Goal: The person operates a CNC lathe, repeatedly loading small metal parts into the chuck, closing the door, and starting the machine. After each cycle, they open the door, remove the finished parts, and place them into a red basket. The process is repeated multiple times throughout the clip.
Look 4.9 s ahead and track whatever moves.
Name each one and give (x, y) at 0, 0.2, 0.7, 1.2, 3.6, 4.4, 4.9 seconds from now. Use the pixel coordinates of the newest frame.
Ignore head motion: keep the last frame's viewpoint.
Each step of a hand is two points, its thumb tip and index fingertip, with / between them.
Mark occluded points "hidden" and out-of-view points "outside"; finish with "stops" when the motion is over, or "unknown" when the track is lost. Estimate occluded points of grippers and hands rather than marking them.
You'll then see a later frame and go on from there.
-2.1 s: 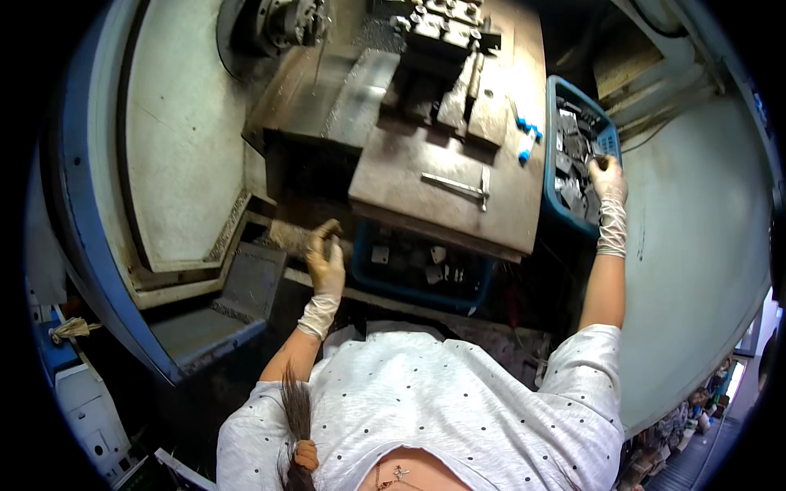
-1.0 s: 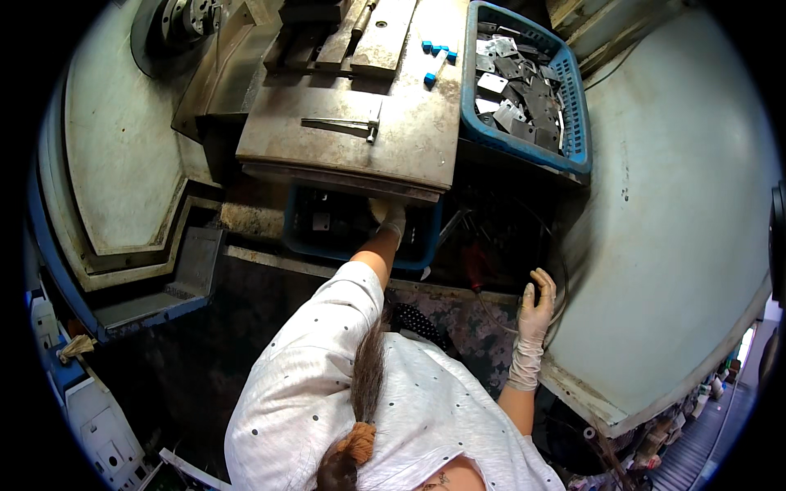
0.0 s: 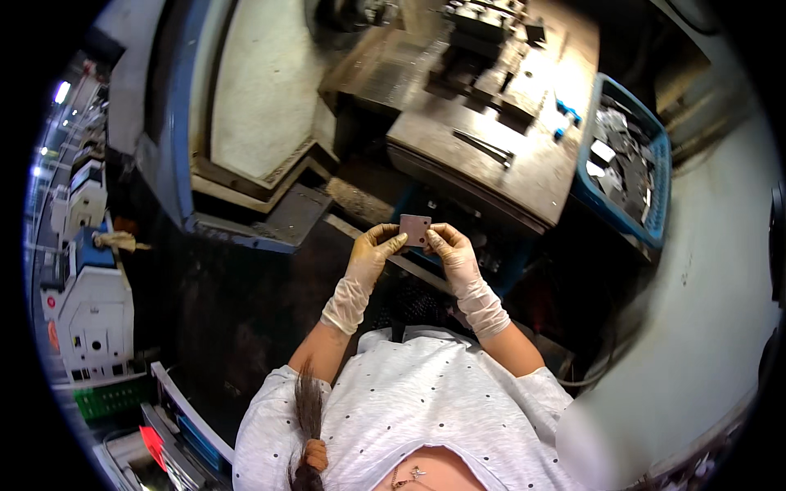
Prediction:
square metal plate with holes: (415, 230) (373, 225) (408, 111) outside outside hidden hidden
long steel hex key: (379, 42) (379, 42) (379, 42) (379, 42) (391, 45) (419, 3) (401, 33)
left hand: (406, 236)/(404, 231) (359, 215)/(376, 222) (408, 139)/(417, 139) outside (389, 19)/outside (386, 21)/(364, 1) outside
right hand: (429, 234)/(423, 231) (394, 222)/(393, 222) (439, 148)/(433, 141) (469, 168)/(468, 154) (404, 32)/(404, 28) (403, 19)/(408, 11) (398, 35)/(401, 38)

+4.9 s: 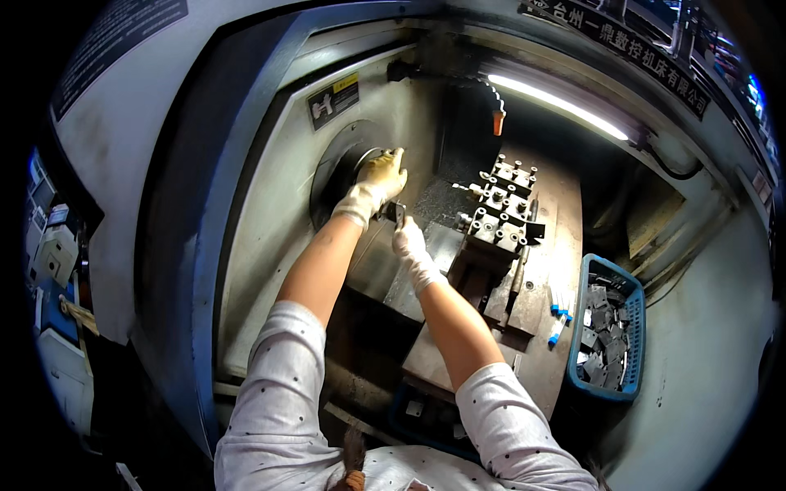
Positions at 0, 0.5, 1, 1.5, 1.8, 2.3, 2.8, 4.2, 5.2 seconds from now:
long steel hex key: (403, 218) (402, 229) (399, 227) (394, 228) (402, 228) (398, 224) (408, 219) (485, 347) hidden
round lathe chuck with fixture: (378, 179) (377, 181) (380, 186) (378, 185) (386, 182) (373, 188) (381, 181) (370, 227) (370, 227)
left hand: (401, 172)/(395, 154) (407, 170)/(404, 166) (388, 192)/(382, 175) (406, 170)/(406, 169) (406, 170)/(406, 167) (393, 177)/(397, 166) (399, 177)/(399, 165) (408, 340)/(313, 306) (211, 478)/(162, 481)
right hand: (399, 219)/(400, 220) (393, 237)/(387, 246) (397, 233)/(395, 245) (388, 236)/(376, 251) (392, 237)/(386, 253) (386, 232)/(377, 249) (399, 231)/(397, 243) (507, 356)/(500, 343) (272, 490)/(266, 485)

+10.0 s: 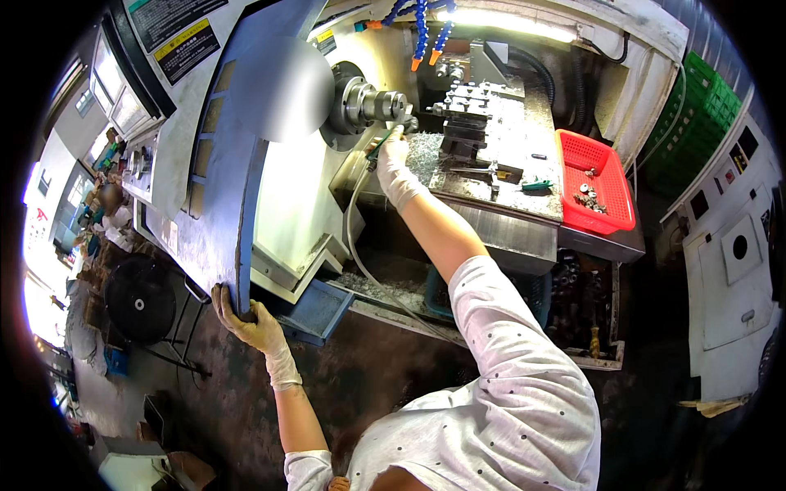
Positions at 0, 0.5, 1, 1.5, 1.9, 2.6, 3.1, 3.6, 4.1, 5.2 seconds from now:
green air gun with hose: (387, 140) (575, 221) (573, 326) hidden hidden hidden hidden hidden hidden hidden
left hand: (248, 307)/(222, 289) (241, 309)/(206, 295) (226, 308)/(198, 296) (225, 301)/(200, 295) (254, 309)/(226, 296) (266, 291)/(237, 282) (250, 322)/(222, 314) (258, 320)/(228, 316) (129, 212)/(119, 196) (198, 163)/(180, 167)
right hand: (398, 122)/(384, 131) (582, 227)/(553, 216) (572, 318)/(582, 313) (483, 265)/(490, 255) (481, 295)/(481, 286) (384, 153)/(379, 150) (412, 112)/(411, 109) (394, 115)/(409, 104) (393, 109)/(406, 101) (382, 148)/(389, 131)

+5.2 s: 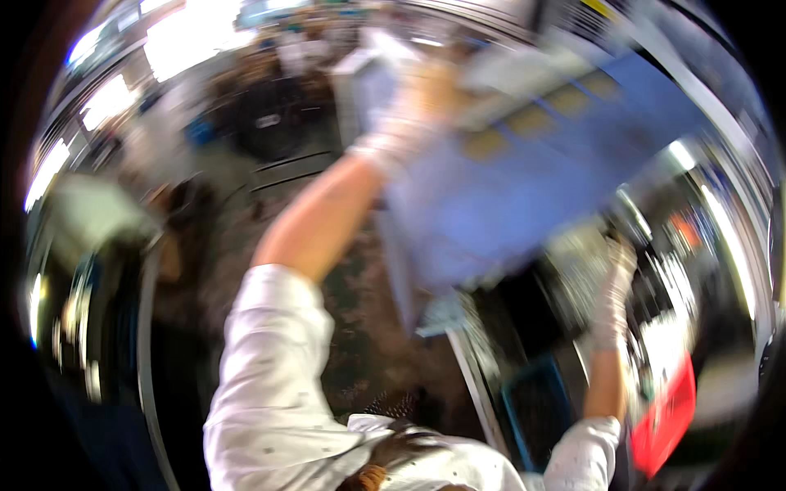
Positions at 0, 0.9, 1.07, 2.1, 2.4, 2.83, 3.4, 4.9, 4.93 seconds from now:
left hand: (470, 98)/(446, 80) outside outside unknown

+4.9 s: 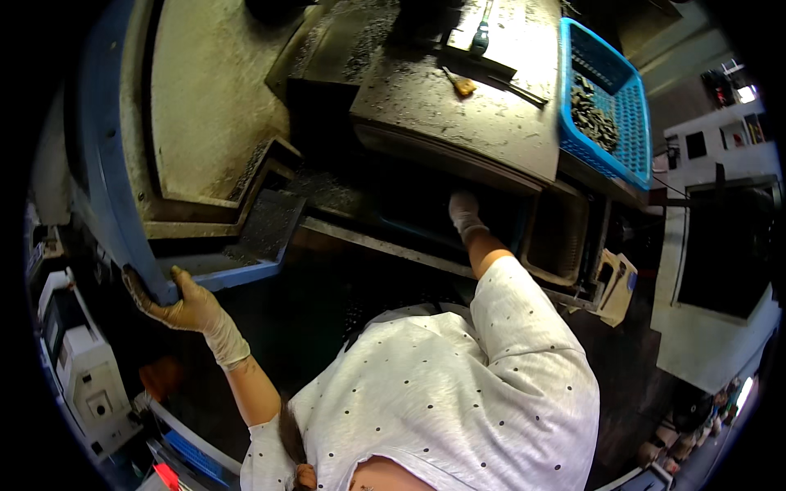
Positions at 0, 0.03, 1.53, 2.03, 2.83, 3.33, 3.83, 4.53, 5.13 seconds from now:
small cylindrical metal part: hidden hidden (332, 169) outside outside hidden hidden hidden hidden
left hand: (168, 270)/(128, 276) (168, 271)/(128, 276) (176, 272)/(144, 276) (187, 278)/(158, 280) (190, 289)/(165, 290) (200, 284)/(167, 282) unknown
right hand: (449, 199)/(449, 195) (448, 195)/(447, 192) (337, 171)/(328, 161) outside outside outside (290, 1)/outside (591, 93)/(604, 75) outside

